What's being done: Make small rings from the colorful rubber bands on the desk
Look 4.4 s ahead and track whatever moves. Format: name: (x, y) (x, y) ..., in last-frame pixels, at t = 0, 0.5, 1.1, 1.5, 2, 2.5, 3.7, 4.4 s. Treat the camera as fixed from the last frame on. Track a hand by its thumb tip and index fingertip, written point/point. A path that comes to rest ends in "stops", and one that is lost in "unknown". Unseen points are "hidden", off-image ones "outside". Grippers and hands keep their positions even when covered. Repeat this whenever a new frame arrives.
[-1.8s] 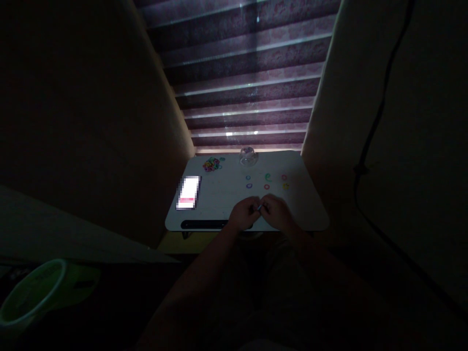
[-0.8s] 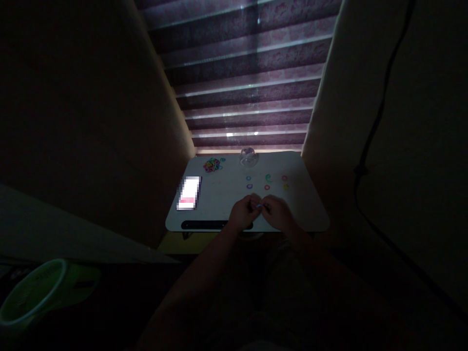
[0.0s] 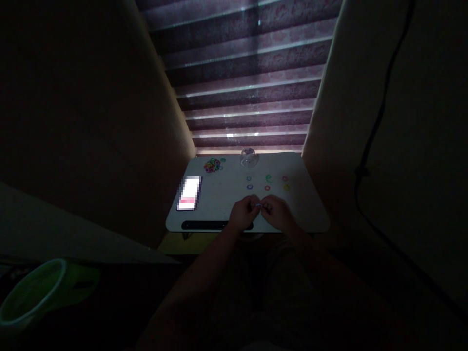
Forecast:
left hand: (259, 206)/(257, 206) (259, 207)/(259, 207) (260, 208)/(258, 206) (259, 207)/(258, 206) (258, 208)/(257, 207) (257, 209)/(260, 206) (261, 207)/(264, 208) (261, 207)/(260, 216)

